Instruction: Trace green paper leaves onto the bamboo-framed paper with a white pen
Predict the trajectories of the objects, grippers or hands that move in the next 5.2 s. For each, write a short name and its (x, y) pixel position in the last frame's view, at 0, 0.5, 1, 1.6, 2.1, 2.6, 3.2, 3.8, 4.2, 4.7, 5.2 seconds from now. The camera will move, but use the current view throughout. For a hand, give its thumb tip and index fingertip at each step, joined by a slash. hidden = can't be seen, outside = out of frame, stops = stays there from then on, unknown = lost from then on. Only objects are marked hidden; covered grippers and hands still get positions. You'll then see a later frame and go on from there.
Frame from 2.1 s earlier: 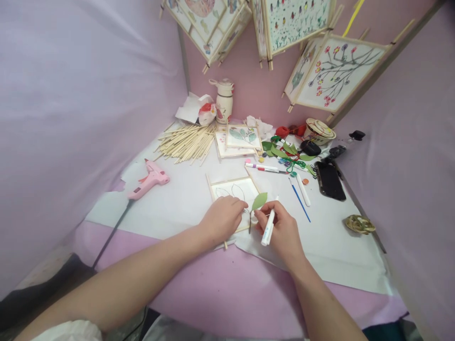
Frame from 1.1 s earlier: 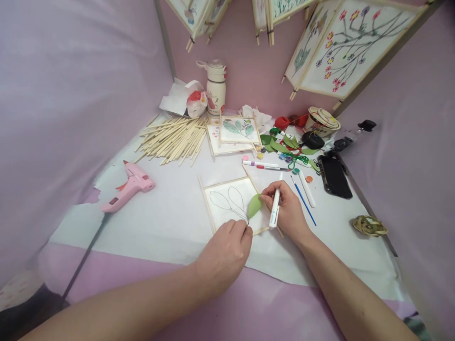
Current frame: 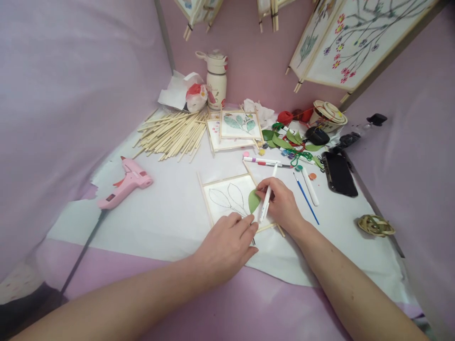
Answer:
white pen: (268, 196) (266, 199) (270, 203) (267, 210) (265, 210) (271, 204) (273, 202) stops
left hand: (257, 247)/(257, 226) (258, 244)/(259, 237) (257, 242)/(258, 235) (264, 251)/(261, 236) (265, 251)/(264, 238) (266, 248)/(263, 235) (269, 259)/(260, 240) (264, 250)/(257, 226) (265, 251)/(257, 228) (264, 249)/(256, 230) (263, 249)/(259, 232)
right hand: (260, 193)/(259, 190) (261, 194)/(259, 194) (262, 196)/(257, 193) (259, 204)/(257, 204) (260, 204)/(257, 206) (262, 197)/(261, 193) (258, 195)/(265, 192) stops

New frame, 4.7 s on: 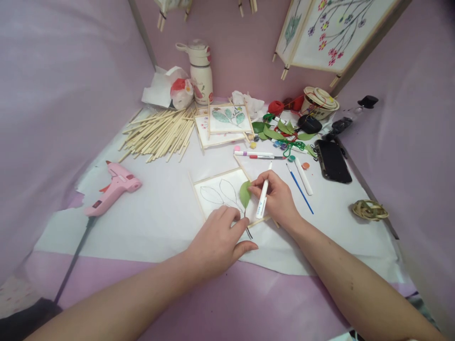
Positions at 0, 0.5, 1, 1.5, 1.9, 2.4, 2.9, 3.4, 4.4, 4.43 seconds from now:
left hand: (256, 244)/(249, 225) (256, 244)/(252, 227) (258, 250)/(251, 226) (260, 257)/(248, 228) (259, 258)/(248, 228) (245, 218)/(245, 211) (247, 199)/(249, 195) (248, 202)/(249, 199) (246, 208)/(252, 199) (246, 208)/(252, 199)
right hand: (252, 188)/(257, 185) (251, 189)/(255, 186) (249, 189)/(251, 187) (251, 190)/(248, 187) (249, 194)/(251, 191) (248, 200)/(251, 192) (253, 195)/(255, 190) (258, 188)/(261, 188) (259, 191)/(255, 190) (259, 191)/(255, 190)

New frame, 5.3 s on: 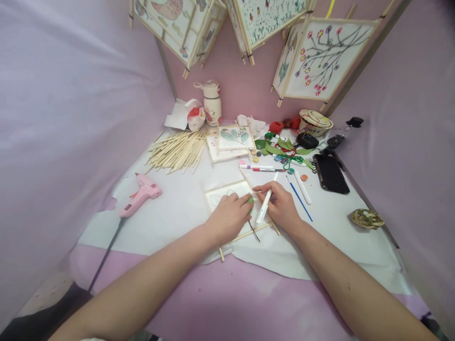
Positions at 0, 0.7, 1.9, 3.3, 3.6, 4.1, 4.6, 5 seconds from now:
white pen: (267, 200) (285, 190) (277, 191) stops

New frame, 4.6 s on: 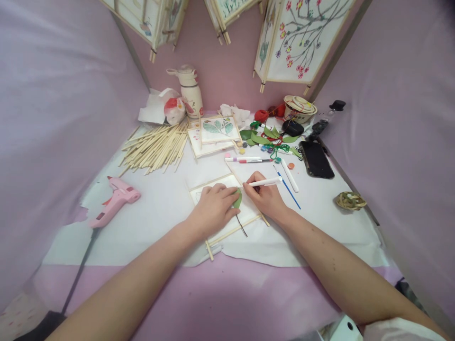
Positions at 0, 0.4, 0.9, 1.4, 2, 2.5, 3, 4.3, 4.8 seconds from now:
right hand: (246, 185)/(250, 190) (246, 185)/(251, 189) (247, 185)/(251, 190) (248, 185)/(252, 191) (248, 187)/(253, 192) (249, 187)/(254, 193) (249, 189)/(254, 194) (248, 193)/(253, 197) (247, 197)/(251, 200)

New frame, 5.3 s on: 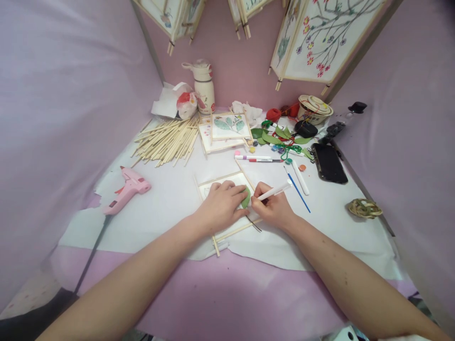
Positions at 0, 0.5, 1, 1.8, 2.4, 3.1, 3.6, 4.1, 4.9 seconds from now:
white pen: (271, 193) (270, 195) (269, 197) (261, 200) (259, 201) (277, 184) (268, 159) (258, 167) (259, 165)
left hand: (251, 211)/(251, 199) (251, 213)/(252, 199) (252, 213)/(253, 199) (249, 214)/(249, 196) (257, 219)/(254, 199) (264, 219)/(254, 200) (266, 224)/(254, 199) (269, 226)/(255, 200) (269, 227)/(256, 200)
right hand: (254, 201)/(258, 203) (253, 203)/(258, 206) (252, 205)/(257, 208) (252, 191)/(245, 190) (252, 193)/(245, 191) (256, 174)/(248, 166) (248, 171)/(249, 176) (245, 178)/(247, 181) (249, 177)/(251, 178)

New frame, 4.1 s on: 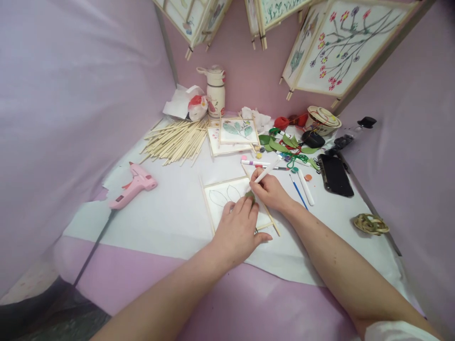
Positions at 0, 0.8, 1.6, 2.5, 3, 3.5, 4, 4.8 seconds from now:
white pen: (265, 173) (266, 172) (266, 173) (268, 184) (266, 184) (258, 172) stops
left hand: (273, 234)/(260, 206) (273, 234)/(261, 206) (273, 235)/(259, 205) (278, 239)/(258, 204) stops

